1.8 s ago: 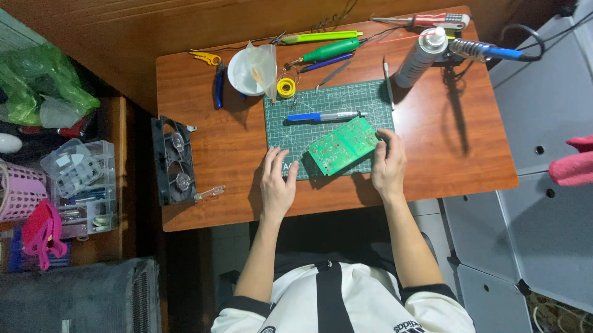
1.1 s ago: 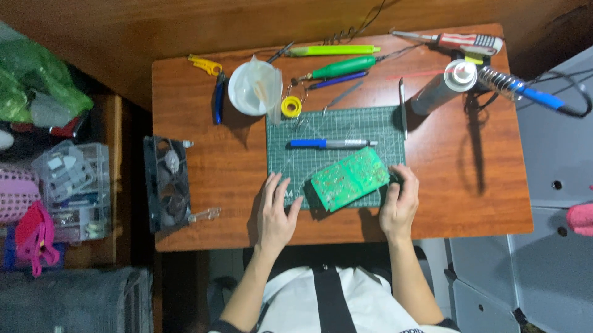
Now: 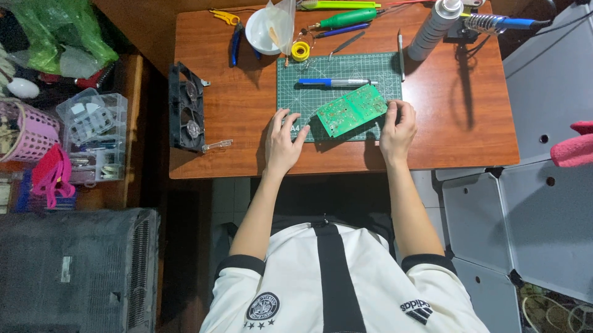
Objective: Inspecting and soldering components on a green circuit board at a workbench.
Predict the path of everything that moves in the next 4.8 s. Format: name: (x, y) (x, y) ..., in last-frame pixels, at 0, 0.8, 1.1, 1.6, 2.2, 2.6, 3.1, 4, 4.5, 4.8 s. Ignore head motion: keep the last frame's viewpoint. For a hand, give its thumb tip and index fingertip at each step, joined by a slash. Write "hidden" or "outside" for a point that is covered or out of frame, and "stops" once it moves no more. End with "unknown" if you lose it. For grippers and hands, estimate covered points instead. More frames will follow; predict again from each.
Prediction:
blue and black soldering iron: (500, 22) (500, 22) (500, 22) (500, 22) (500, 22) (500, 21) (498, 21) (504, 29) (510, 53) (515, 82)
left hand: (310, 127)/(300, 117) (328, 122)/(318, 109) (364, 126)/(357, 110) (406, 150)/(411, 137) (405, 122)/(410, 111) (404, 122)/(407, 113) (402, 124)/(404, 114) (403, 125)/(402, 115) stops
right hand: (393, 104)/(388, 103) (396, 108)/(397, 105) (456, 77)/(471, 72) (462, 43)/(499, 36) (463, 28)/(500, 27) (505, 20)/(523, 19) (528, 20)/(527, 19) (527, 43)/(530, 40) (527, 72)/(531, 68) (530, 124)/(536, 119)

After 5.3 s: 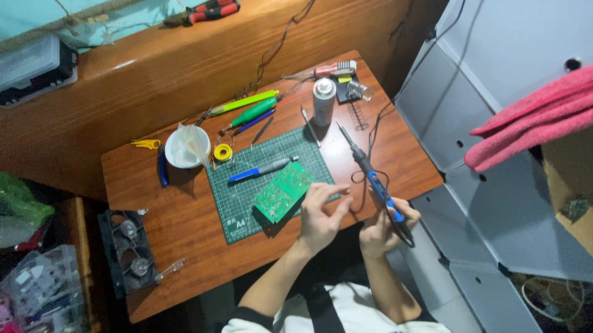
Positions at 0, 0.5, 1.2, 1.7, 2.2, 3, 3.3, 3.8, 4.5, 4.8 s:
blue and black soldering iron: (367, 168) (329, 184) (308, 203) (305, 213) (304, 213) (306, 210) (304, 210) (303, 211) (303, 210) (308, 209)
left hand: (351, 199)/(349, 189) (336, 193)/(335, 188) (323, 208)/(320, 197) (295, 218)/(305, 204) (307, 221)/(312, 208) (314, 218)/(314, 209) (315, 217)/(313, 207) (313, 217)/(313, 211) (314, 216)/(314, 206) (319, 218)/(320, 205)
right hand: (393, 207)/(398, 209) (354, 218)/(360, 211) (344, 210)/(340, 202) (340, 219)/(331, 210) (340, 221)/(332, 210) (341, 219)/(335, 207) (341, 217)/(336, 206) (338, 217)/(334, 205) (339, 214)/(333, 206) (344, 215)/(339, 205)

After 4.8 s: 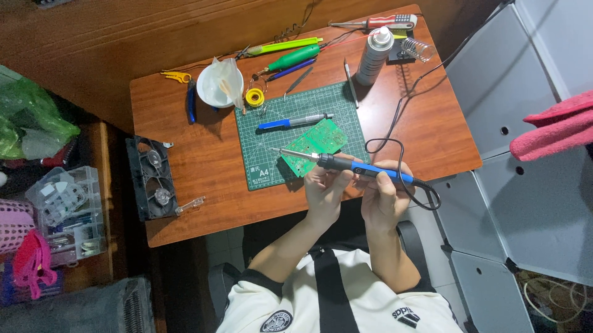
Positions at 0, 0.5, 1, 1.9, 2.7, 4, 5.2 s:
right hand: (381, 174)/(377, 164) (382, 174)/(386, 156) (383, 175)/(380, 167) stops

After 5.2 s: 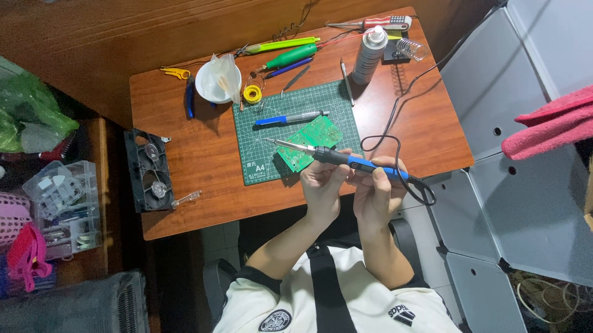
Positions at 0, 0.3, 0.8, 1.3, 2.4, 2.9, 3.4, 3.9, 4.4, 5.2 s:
blue and black soldering iron: (338, 157) (337, 157) (337, 157) (337, 158) (339, 156) (338, 153) (341, 150) (342, 148) (341, 149) (342, 141)
left hand: (353, 166)/(353, 157) (352, 165)/(352, 158) (351, 165)/(350, 155) (349, 166)/(350, 151) (351, 164)/(349, 149) (351, 161)/(350, 146) (354, 157)/(355, 143) (354, 156)/(355, 142) (352, 157)/(354, 142) (354, 150)/(356, 136)
right hand: (379, 171)/(373, 163) (379, 171)/(373, 162) (376, 170)/(369, 161) (377, 172)/(373, 162) (380, 169)/(375, 161) (379, 167)/(372, 158) (379, 162)/(373, 154) (382, 164)/(377, 155) (383, 164)/(376, 155) (382, 155)/(375, 146)

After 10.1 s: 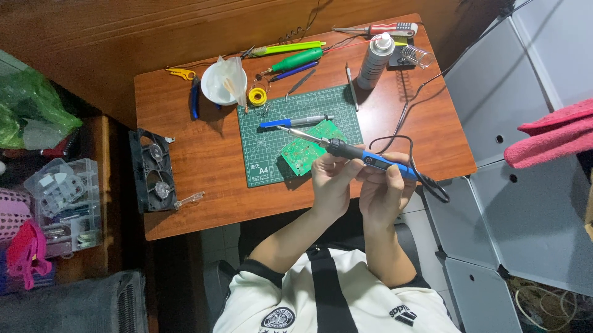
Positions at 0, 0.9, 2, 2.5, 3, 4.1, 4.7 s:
blue and black soldering iron: (351, 152) (355, 153) (356, 157) (359, 153) (438, 124) (453, 75) (436, 56)
left hand: (366, 161)/(362, 145) (365, 160)/(367, 145) (380, 167)/(368, 154) (377, 162)/(369, 150) (393, 154)/(398, 149) (388, 143)/(393, 140) (385, 140)/(389, 139)
right hand: (393, 168)/(385, 158) (399, 169)/(389, 158) (402, 171)/(388, 161) (409, 175)/(400, 162) (474, 156)/(468, 144) (466, 87)/(473, 83) (446, 63)/(451, 61)

